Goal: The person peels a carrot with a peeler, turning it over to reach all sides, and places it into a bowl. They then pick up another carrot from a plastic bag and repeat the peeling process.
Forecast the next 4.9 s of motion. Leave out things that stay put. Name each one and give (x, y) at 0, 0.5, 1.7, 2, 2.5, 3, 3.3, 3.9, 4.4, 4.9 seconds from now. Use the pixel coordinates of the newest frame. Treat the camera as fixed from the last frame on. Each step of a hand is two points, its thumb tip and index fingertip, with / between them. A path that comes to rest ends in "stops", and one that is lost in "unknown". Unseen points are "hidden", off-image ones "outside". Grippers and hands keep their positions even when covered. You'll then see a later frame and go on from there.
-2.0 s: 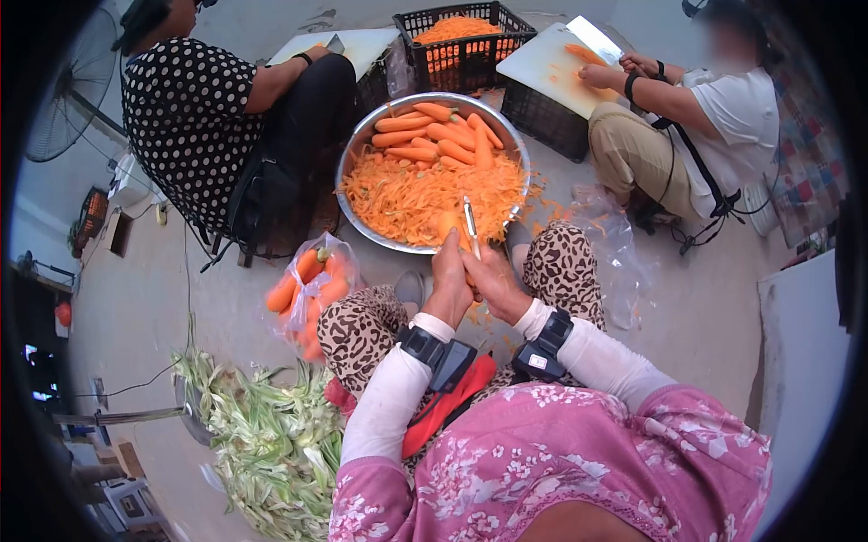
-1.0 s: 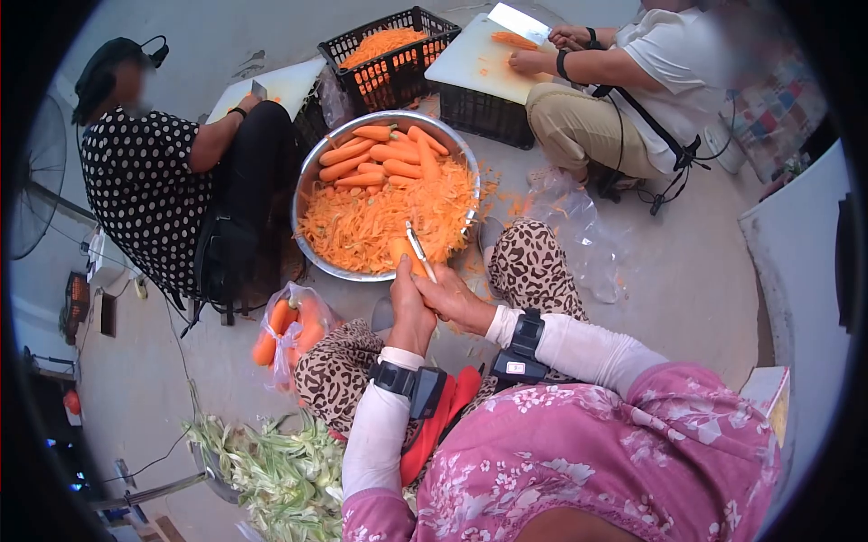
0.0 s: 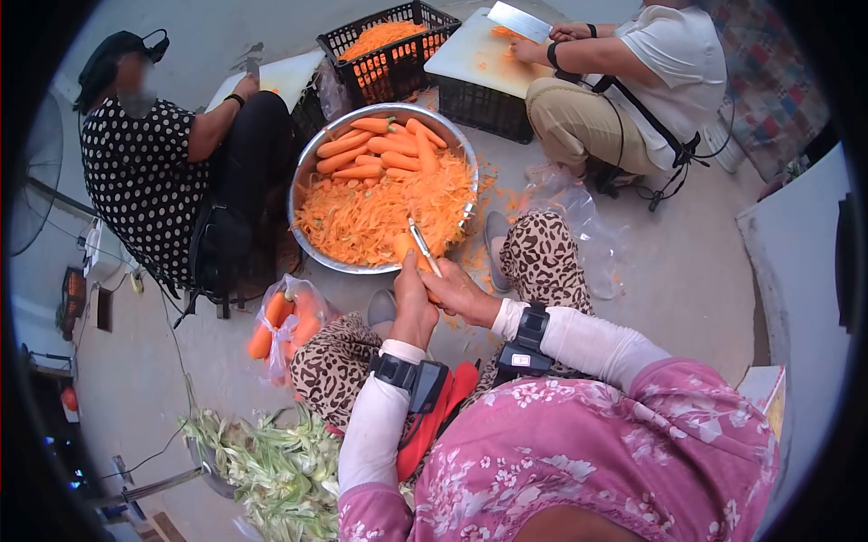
peeled carrot: (412, 253) (415, 257) (461, 268) (461, 266) (459, 262) (443, 208) (435, 196) (451, 177) (448, 180) (416, 174)
vegetable peeler: (423, 247) (422, 245) hidden hidden hidden hidden hidden hidden hidden (403, 101)
left hand: (408, 252)/(422, 252) (409, 247)/(427, 252) (461, 255)/(469, 264) (462, 253)/(472, 263) (458, 248)/(470, 258) (446, 193)/(454, 204) (437, 183)/(442, 192) (444, 178)/(441, 189) (447, 176)/(454, 190) (409, 160)/(424, 166)
right hand: (421, 272)/(427, 280) (422, 272)/(430, 281) (730, 61)/(694, 14) (618, 82)/(585, 55) (607, 92)/(580, 74) (626, 100)/(603, 83) (575, 93)/(552, 81) (506, 80)/(483, 74) (518, 55)/(493, 52) (408, 88)/(400, 89)

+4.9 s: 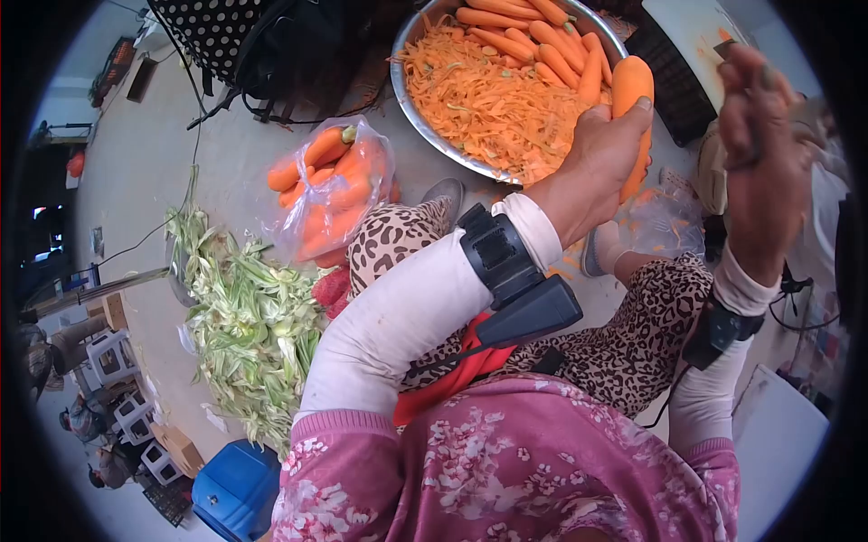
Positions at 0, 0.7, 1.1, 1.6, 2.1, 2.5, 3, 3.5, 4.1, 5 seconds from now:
peeled carrot: (632, 122) (609, 129) (646, 106) (642, 112) (622, 109) (605, 119) (604, 129) (587, 169) (575, 168) (562, 143)
vegetable peeler: (739, 68) (675, 81) (713, 89) (706, 99) (697, 86) (699, 81) (684, 76) (621, 117) (628, 91) (622, 94)
left hand: (642, 103)/(643, 120) (623, 94)/(627, 124) (648, 182)/(642, 182) (607, 128)/(618, 153) (636, 165)/(624, 138) (618, 176)/(623, 136) (633, 178)/(627, 145) (615, 177)/(607, 162) (600, 162)/(592, 156) (590, 149)/(578, 127)
right hand: (770, 75)/(737, 48) (637, 89)/(616, 67) (674, 82)/(666, 52) (672, 87)/(662, 56) (659, 86)/(645, 43) (658, 90)/(634, 48) (644, 99)/(622, 64) (631, 148)/(634, 126) (645, 135)/(647, 120) (644, 125)/(636, 126)

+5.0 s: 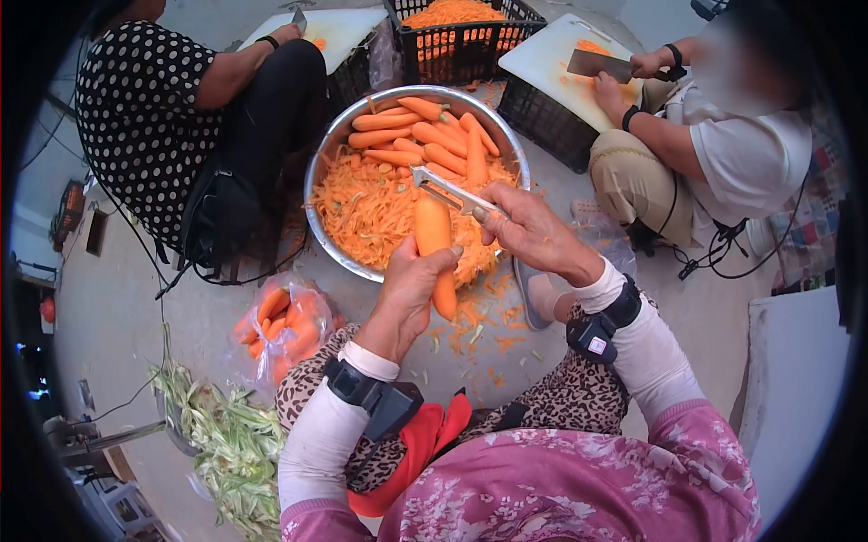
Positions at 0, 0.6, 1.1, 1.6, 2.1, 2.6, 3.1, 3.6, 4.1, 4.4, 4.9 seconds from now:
peeled carrot: (437, 253) (446, 262) (514, 218) (535, 186) (515, 190) (526, 205) (527, 203) (505, 188) (516, 212) (521, 212) (485, 221)
vegetable peeler: (461, 199) (450, 216) (445, 198) (446, 205) (436, 214) (430, 244) (422, 267) (401, 270) (409, 268) (420, 270) (430, 242)
left hand: (458, 250)/(447, 233) (462, 250)/(451, 237) (514, 264)/(500, 227) (529, 235)/(483, 200) (507, 241)/(465, 210) (521, 243)/(489, 230) (539, 231)/(522, 222) (506, 202)/(499, 204) (512, 209)/(506, 199) (523, 208)/(514, 201) (492, 194)/(491, 192)
right hand: (485, 216)/(483, 217) (473, 225)/(473, 219) (482, 222)/(485, 213) (494, 239)/(486, 227) (482, 231)/(465, 225) (468, 240)/(454, 231) (440, 271)/(439, 262) (424, 278)/(420, 268) (441, 266)/(437, 259) (465, 278)/(462, 269) (480, 258)/(479, 247)

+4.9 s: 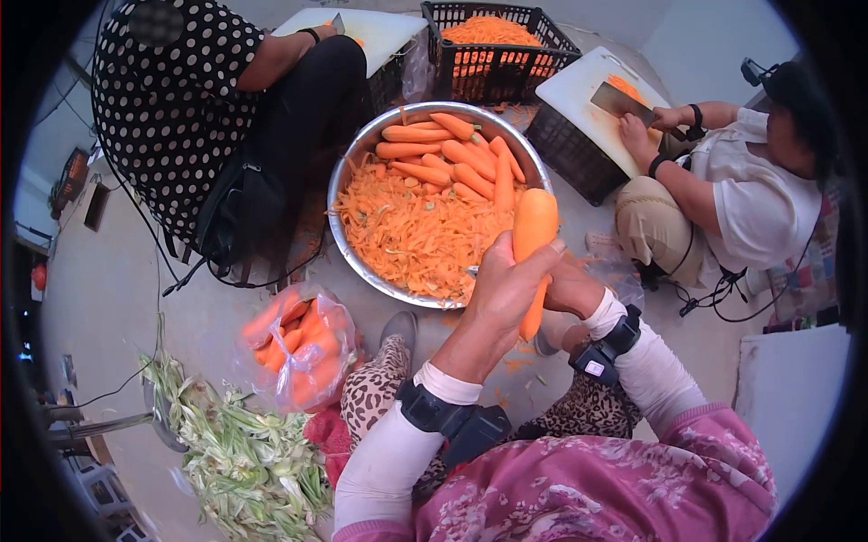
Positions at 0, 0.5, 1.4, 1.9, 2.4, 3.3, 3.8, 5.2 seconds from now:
peeled carrot: (533, 257) (533, 279) (544, 254) (509, 244) (497, 210) (429, 196) stops
vegetable peeler: (473, 271) (583, 171) (524, 195) (486, 209) (525, 193) (476, 203) (476, 206) (464, 203)
clear plastic bag of carrots: (298, 347) (298, 347) (298, 347) (298, 347) (298, 347) (308, 346) (310, 342) (313, 334)
left hand: (562, 241)/(554, 235) (579, 283)/(561, 261) (552, 269)/(534, 247) (535, 264)/(504, 254) (555, 258)/(524, 232) (283, 351)/(288, 357) (298, 318)/(296, 313) (305, 296)/(302, 295)
right hand: (520, 291)/(521, 281) (590, 205)/(582, 200) (529, 225)/(520, 215) (505, 249)/(497, 231) (525, 206)/(522, 193) (472, 216)/(470, 218) (474, 219)/(465, 216) (464, 221)/(461, 221)

